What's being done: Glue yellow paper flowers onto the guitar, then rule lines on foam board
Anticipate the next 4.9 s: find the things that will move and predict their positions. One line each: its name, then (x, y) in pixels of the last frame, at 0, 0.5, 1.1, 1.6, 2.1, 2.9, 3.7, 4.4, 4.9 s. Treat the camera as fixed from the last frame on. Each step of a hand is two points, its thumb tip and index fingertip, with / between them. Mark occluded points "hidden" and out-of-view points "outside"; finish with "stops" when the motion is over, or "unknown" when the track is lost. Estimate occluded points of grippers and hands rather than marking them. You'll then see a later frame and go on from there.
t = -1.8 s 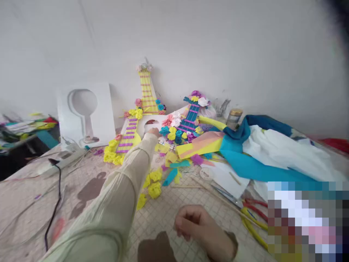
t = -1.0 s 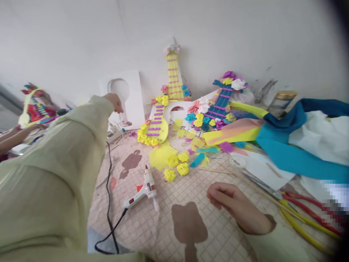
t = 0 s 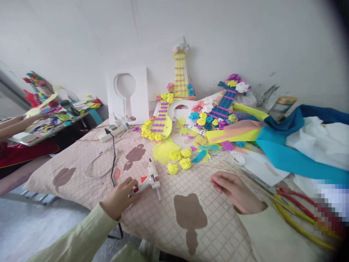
white hot glue gun: (149, 180) (124, 156) (121, 160) stops
yellow paper flower: (176, 156) (176, 156) (176, 156) (176, 156) (182, 159) (198, 169) (200, 163) (162, 170) (113, 192)
left hand: (139, 196)/(137, 191) (124, 167)/(123, 170) (114, 169)/(113, 169) (179, 166)/(180, 154) unknown
right hand: (214, 176)/(213, 185) (212, 176)/(211, 183) (210, 178)/(210, 185) (212, 176)/(211, 183) (210, 178)/(209, 184) (209, 175)/(203, 175) (221, 164)/(218, 164) (182, 167)/(185, 171) (111, 168)/(126, 155)

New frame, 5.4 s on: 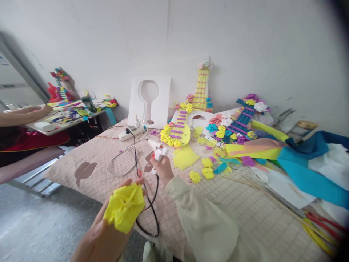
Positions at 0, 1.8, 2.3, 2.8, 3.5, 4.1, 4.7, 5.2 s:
white hot glue gun: (159, 151) (273, 181) (271, 180) (282, 176) (287, 177) (285, 176) (296, 185) (291, 188)
small yellow paper guitar with purple frets: (178, 129) hidden (194, 137) (201, 143) (219, 158) stops
yellow paper flower: (125, 207) (193, 192) (193, 192) (193, 192) (193, 192) (188, 202) (227, 164) (227, 168)
right hand: (151, 160)/(152, 158) (265, 179)/(255, 176) (264, 178)/(256, 177) (276, 177)/(269, 174) (282, 177)/(275, 175) (280, 177)/(273, 175) (281, 186)/(278, 196) unknown

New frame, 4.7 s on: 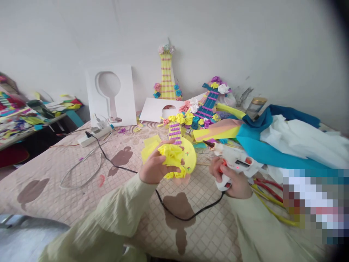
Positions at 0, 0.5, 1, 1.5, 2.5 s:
white hot glue gun: (233, 162) (229, 165) (225, 169) (215, 163) (218, 170)
yellow paper flower: (171, 155) (172, 159) (177, 162) (182, 174) (184, 174)
left hand: (167, 157)/(174, 141) (177, 175)/(168, 151) (182, 178)/(176, 153) (189, 181)/(187, 164) (184, 173)/(188, 162)

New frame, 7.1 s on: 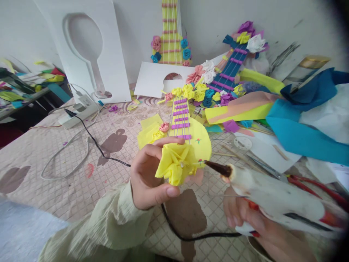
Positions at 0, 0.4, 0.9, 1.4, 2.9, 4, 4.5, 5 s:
white hot glue gun: (278, 204) outside outside outside (246, 157) stops
yellow paper flower: (176, 164) (181, 146) (210, 161) (210, 163) (206, 159) (203, 157) stops
left hand: (183, 193)/(170, 164) (185, 167)/(176, 148) (215, 171)/(214, 161) (208, 171)/(211, 162) (205, 159)/(203, 158) (198, 153)/(196, 153) (198, 146)/(194, 144) (200, 150)/(190, 147)
right hand: (246, 211)/(245, 227) (322, 191)/(303, 203) (335, 180)/(318, 192) (341, 180)/(321, 190) (232, 151)/(231, 157) (242, 155)/(232, 157) (239, 153)/(231, 158) (238, 155)/(232, 157)

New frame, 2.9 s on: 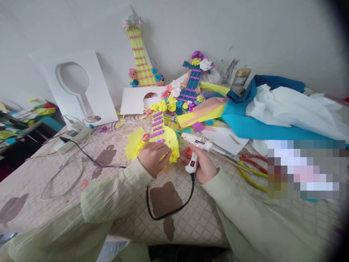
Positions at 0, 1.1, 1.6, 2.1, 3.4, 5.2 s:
white hot glue gun: (197, 146) (195, 146) (194, 146) (195, 146) (194, 148) (260, 128)
small yellow paper guitar with purple frets: (158, 137) (157, 137) (156, 136) (156, 137) (154, 140) (170, 144)
yellow paper flower: (173, 154) (169, 153) (168, 152) (169, 153) (165, 153) (192, 157)
left hand: (171, 154)/(172, 154) (166, 150)/(166, 151) (165, 145)/(163, 144) (167, 148)/(161, 148) (137, 150)/(134, 151) (146, 150)/(148, 151)
right hand: (188, 144)/(189, 149) (190, 145)/(187, 148) (189, 145)/(188, 149) (190, 146)/(188, 149) (182, 152)/(185, 150) (233, 133)/(247, 124)

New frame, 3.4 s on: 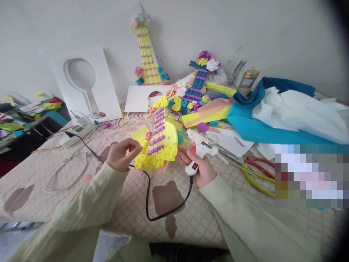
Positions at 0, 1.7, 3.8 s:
white hot glue gun: (200, 148) (271, 130) (252, 134)
small yellow paper guitar with purple frets: (158, 138) (173, 143) (126, 141)
yellow paper flower: (170, 152) (196, 157) (140, 156)
left hand: (141, 147)/(139, 148) (150, 148)/(151, 149) (112, 134)/(115, 135)
right hand: (187, 152)/(190, 149) (241, 135)/(256, 126) (232, 166)/(240, 153)

